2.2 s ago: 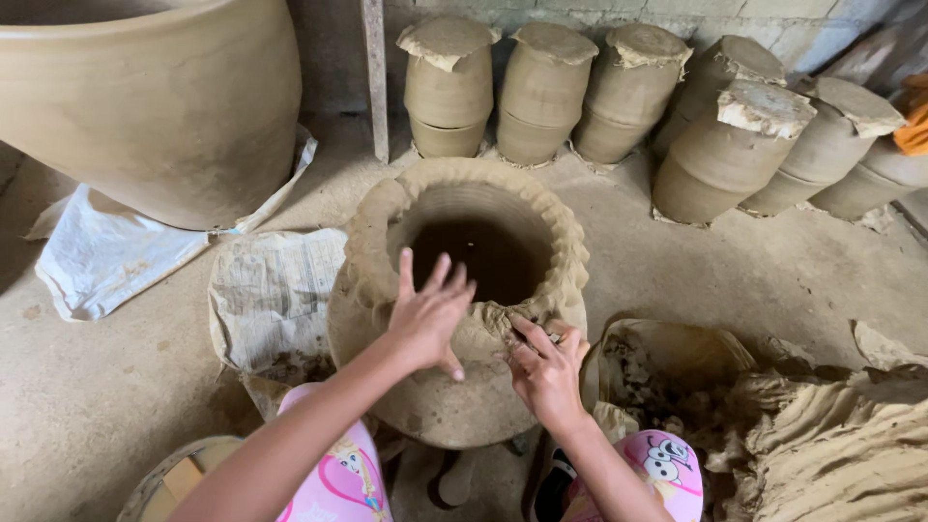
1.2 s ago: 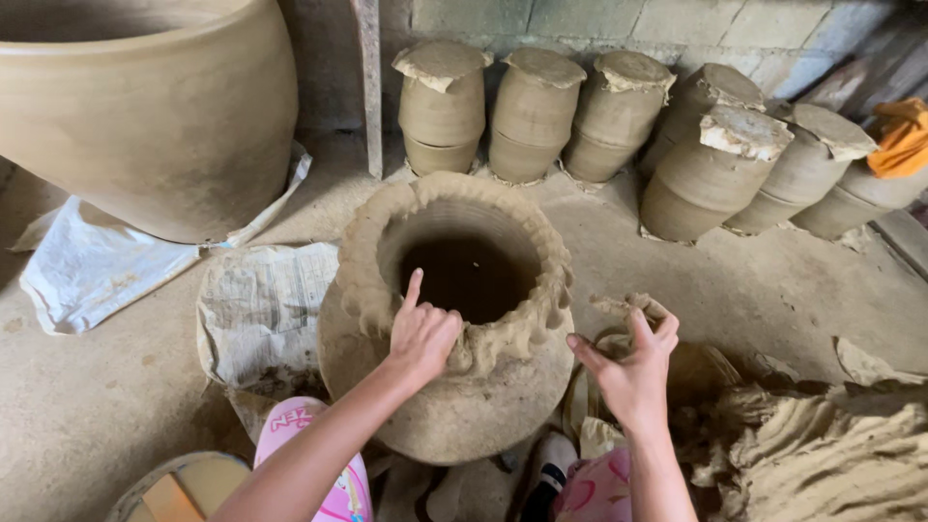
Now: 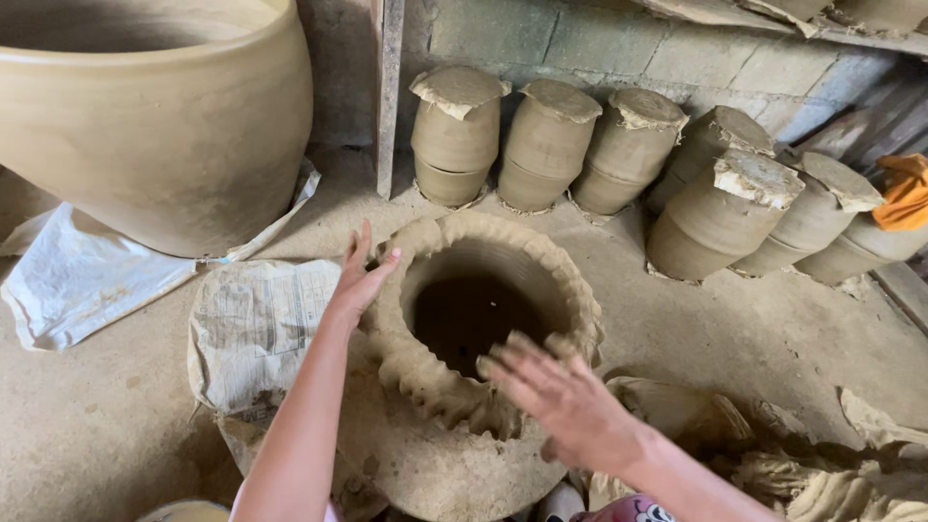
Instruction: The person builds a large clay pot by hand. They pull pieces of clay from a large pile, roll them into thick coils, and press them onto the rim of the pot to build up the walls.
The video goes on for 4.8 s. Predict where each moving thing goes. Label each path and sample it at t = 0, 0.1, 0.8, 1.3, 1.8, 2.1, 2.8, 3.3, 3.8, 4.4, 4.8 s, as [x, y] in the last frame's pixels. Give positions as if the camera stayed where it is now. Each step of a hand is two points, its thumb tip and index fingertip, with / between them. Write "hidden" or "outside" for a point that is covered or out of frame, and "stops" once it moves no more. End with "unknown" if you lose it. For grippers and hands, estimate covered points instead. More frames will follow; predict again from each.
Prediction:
left hand: [402, 253]/[363, 221] [401, 258]/[371, 228] [394, 287]/[360, 263] [396, 318]/[350, 296] [376, 251]/[318, 239] [398, 271]/[378, 242] [392, 298]/[366, 280] [399, 338]/[359, 329] [400, 266]/[357, 242] [400, 303]/[363, 283] [402, 324]/[356, 311]
right hand: [550, 428]/[491, 368] [538, 420]/[481, 372] [507, 415]/[473, 366] [504, 412]/[465, 372] [513, 414]/[467, 379] [488, 404]/[479, 374] [489, 407]/[479, 364] [481, 398]/[475, 365] [498, 419]/[476, 374] [485, 412]/[473, 375] [499, 434]/[468, 392]

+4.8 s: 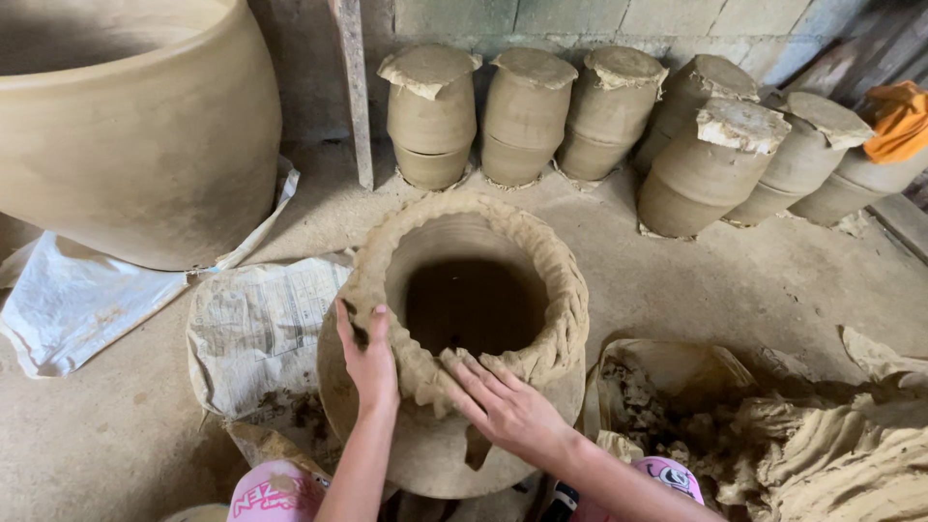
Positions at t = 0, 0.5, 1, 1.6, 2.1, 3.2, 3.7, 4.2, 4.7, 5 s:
left hand: [381, 306]/[337, 299] [343, 274]/[293, 280] [382, 269]/[348, 247] [387, 301]/[339, 290] [388, 325]/[315, 332] [374, 285]/[351, 274] [374, 315]/[339, 308] [396, 278]/[350, 237] [396, 304]/[344, 270] [381, 293]/[322, 284]
right hand: [487, 403]/[450, 366] [525, 407]/[472, 357] [508, 392]/[481, 334] [503, 403]/[478, 344] [510, 387]/[482, 330] [487, 374]/[468, 333] [475, 370]/[466, 332] [476, 367]/[460, 338] [468, 370]/[455, 333] [491, 389]/[467, 333]

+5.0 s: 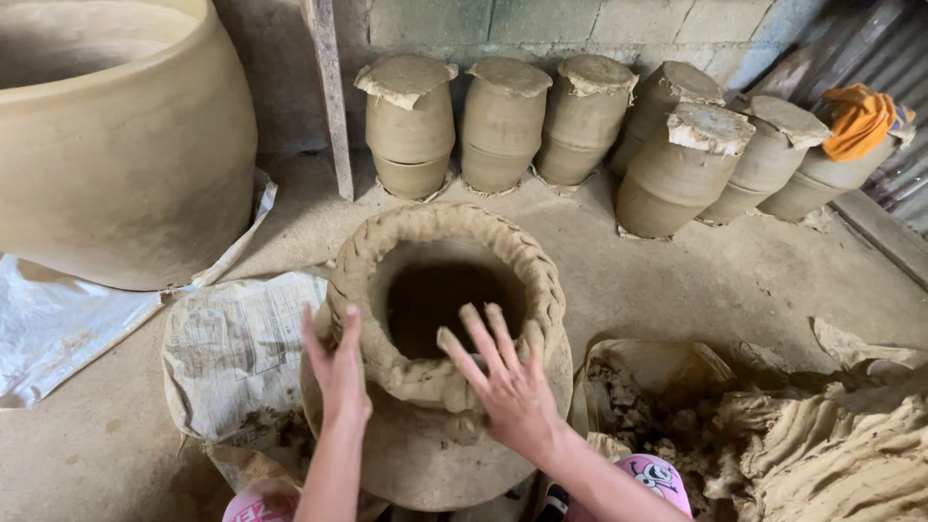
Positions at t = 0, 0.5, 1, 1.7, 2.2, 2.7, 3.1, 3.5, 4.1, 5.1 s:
left hand: [364, 305]/[302, 299] [374, 319]/[317, 279] [387, 336]/[313, 313] [350, 277]/[275, 271] [361, 309]/[329, 295] [380, 342]/[323, 342] [367, 266]/[298, 243] [367, 301]/[334, 275] [384, 334]/[329, 325] [376, 314]/[331, 285]
right hand: [479, 398]/[452, 341] [468, 401]/[452, 335] [485, 390]/[439, 339] [480, 386]/[442, 352] [460, 380]/[444, 348] [464, 391]/[446, 349] [476, 390]/[446, 353] [477, 396]/[436, 356] [468, 389]/[449, 356] [469, 394]/[447, 362]

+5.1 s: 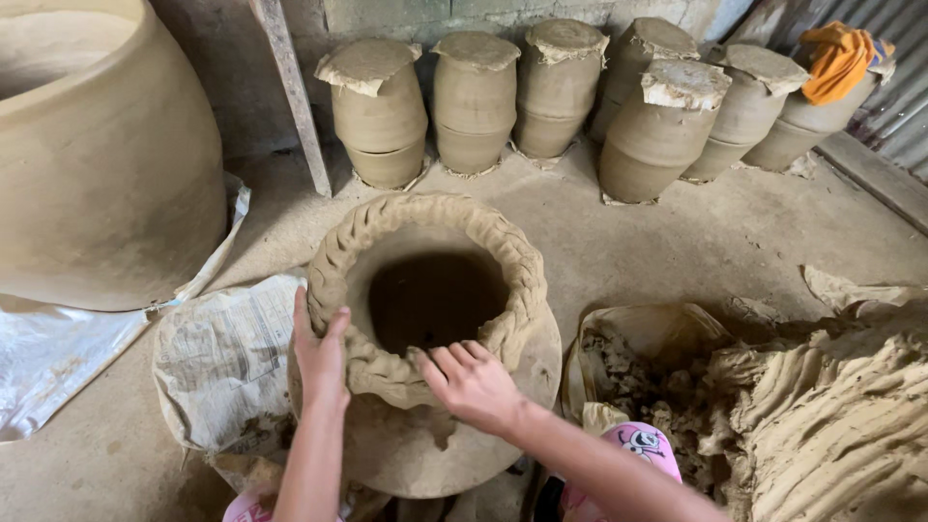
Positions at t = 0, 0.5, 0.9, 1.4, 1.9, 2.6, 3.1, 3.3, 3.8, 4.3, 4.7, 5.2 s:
left hand: [349, 309]/[301, 285] [365, 332]/[304, 328] [329, 316]/[266, 330] [345, 294]/[302, 268] [348, 310]/[300, 291] [364, 334]/[309, 336] [326, 315]/[259, 332] [334, 278]/[268, 264] [353, 316]/[297, 294] [373, 337]/[311, 341] [400, 375]/[352, 381] [480, 451]/[423, 384]
right hand: [449, 380]/[422, 350] [453, 380]/[423, 346] [493, 381]/[446, 334] [464, 357]/[452, 335] [450, 362]/[444, 347] [467, 381]/[431, 327] [474, 376]/[429, 332] [463, 363]/[427, 333] [459, 366]/[433, 336] [471, 369]/[439, 331] [478, 359]/[443, 328] [517, 324]/[534, 243]

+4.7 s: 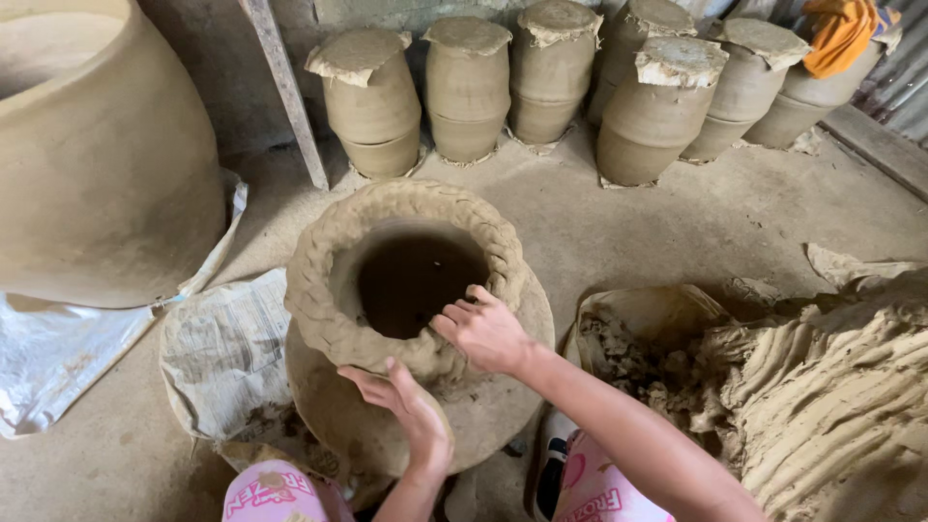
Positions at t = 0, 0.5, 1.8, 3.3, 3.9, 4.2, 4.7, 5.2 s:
left hand: [387, 362]/[342, 370] [468, 434]/[409, 370] [459, 356]/[464, 301] [467, 342]/[469, 289] [460, 381]/[455, 299] [501, 397]/[460, 285] [459, 360]/[466, 288] [399, 355]/[436, 297]
right hand: [467, 345]/[431, 316] [499, 309]/[515, 228] [496, 261]/[537, 245] [492, 266]/[547, 253] [497, 235]/[535, 225] [517, 224]/[547, 232] [494, 253]/[541, 250] [498, 215]/[510, 195]

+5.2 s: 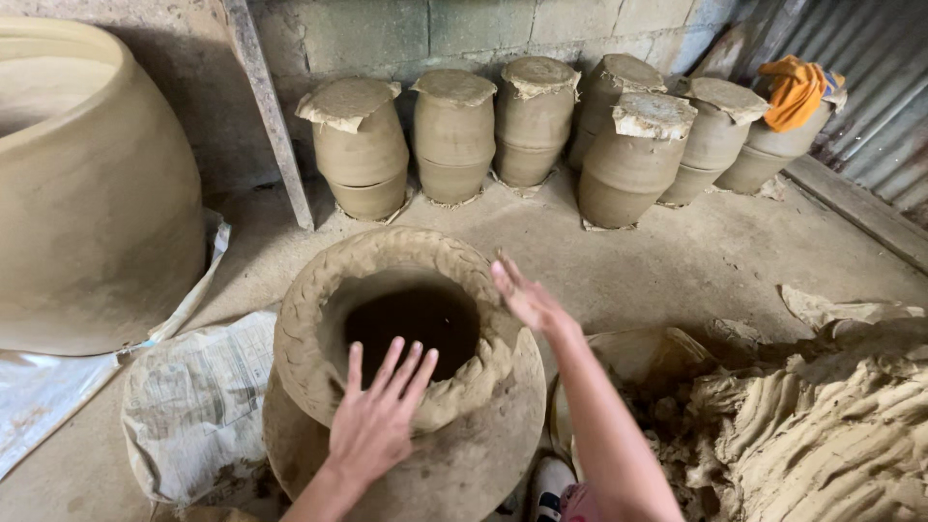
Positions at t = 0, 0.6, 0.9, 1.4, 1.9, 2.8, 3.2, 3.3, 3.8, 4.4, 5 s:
round pottery turntable: [405, 407] [401, 410] [398, 414] [404, 416] [404, 421] [392, 417] [396, 419] [394, 419] [394, 418] [394, 418] [393, 425]
left hand: [387, 413]/[428, 352] [413, 455]/[433, 342] [456, 419]/[457, 338] [436, 431]/[444, 361] [401, 441]/[423, 354] [454, 401]/[458, 351] [395, 435]/[418, 354] [395, 419]/[428, 355] [414, 450]/[432, 358] [327, 381]/[262, 361] [296, 381]/[282, 374]
right hand: [491, 267]/[501, 246] [496, 245]/[518, 235] [488, 299]/[536, 296] [479, 280]/[511, 268] [500, 256]/[516, 237] [490, 307]/[533, 299] [503, 249]/[523, 237] [490, 268]/[515, 252] [509, 245]/[535, 241] [513, 253]/[541, 247] [468, 355]/[525, 339]

